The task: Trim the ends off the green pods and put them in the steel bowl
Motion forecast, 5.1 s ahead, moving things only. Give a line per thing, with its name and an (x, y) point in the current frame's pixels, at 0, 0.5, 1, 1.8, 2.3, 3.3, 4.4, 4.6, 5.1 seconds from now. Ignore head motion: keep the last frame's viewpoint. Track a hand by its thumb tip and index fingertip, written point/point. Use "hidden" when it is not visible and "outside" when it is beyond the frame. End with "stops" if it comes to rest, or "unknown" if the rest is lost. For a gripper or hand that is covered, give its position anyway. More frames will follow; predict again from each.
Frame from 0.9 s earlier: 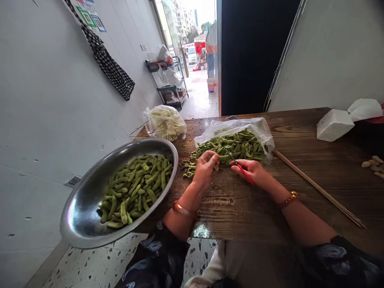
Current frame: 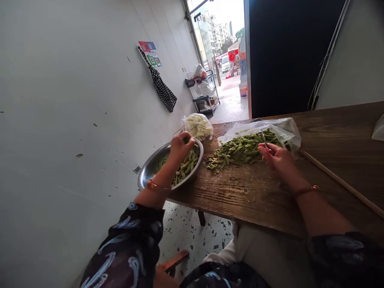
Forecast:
red-handled scissors: (266, 147) (278, 143) (305, 134) (297, 137) (293, 140) (289, 142) (294, 141) stops
thin white plastic bag: (264, 130) (264, 130) (265, 124) (271, 126) (257, 134) (247, 146) (245, 135) (244, 134) (248, 132)
pile of green pods: (245, 150) (245, 150) (245, 150) (245, 150) (245, 150) (247, 150) (248, 153) (251, 152) (256, 150)
left hand: (194, 140)/(193, 142) (202, 139)/(202, 140) (257, 131)/(261, 112) (284, 117)/(279, 122) (254, 138)/(249, 141) (270, 160)/(259, 161) (276, 158)/(276, 141) (275, 141)/(267, 131) (256, 134)/(255, 125)
right hand: (259, 148)/(258, 147) (271, 141)/(270, 140) (305, 125)/(294, 129) (296, 129)/(286, 135) (286, 136)/(287, 135) (283, 139)/(284, 138) (286, 136)/(288, 135) stops

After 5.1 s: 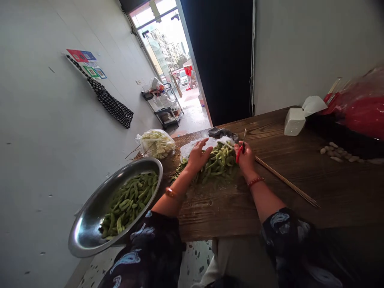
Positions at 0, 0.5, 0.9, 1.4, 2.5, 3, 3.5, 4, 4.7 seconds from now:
red-handled scissors: (242, 146) (240, 149) (230, 153) (245, 148) (240, 148) (239, 151) (236, 182) (239, 192) (238, 192)
pile of green pods: (215, 162) (209, 164) (210, 158) (207, 158) (207, 157) (211, 162) stops
left hand: (211, 148)/(209, 139) (202, 195)/(192, 175) (204, 171)/(195, 158) (232, 191)/(235, 175) (224, 177)/(229, 170) (202, 171)/(201, 171) (196, 172)/(197, 170) (195, 172)/(199, 167) (195, 174)/(201, 168)
right hand: (235, 145)/(237, 143) (233, 147)/(236, 145) (224, 153)/(228, 147) (239, 144)/(240, 143) (234, 146)/(236, 143) (231, 150)/(235, 144) (228, 186)/(233, 171) (233, 198)/(235, 183) (232, 198)/(235, 182)

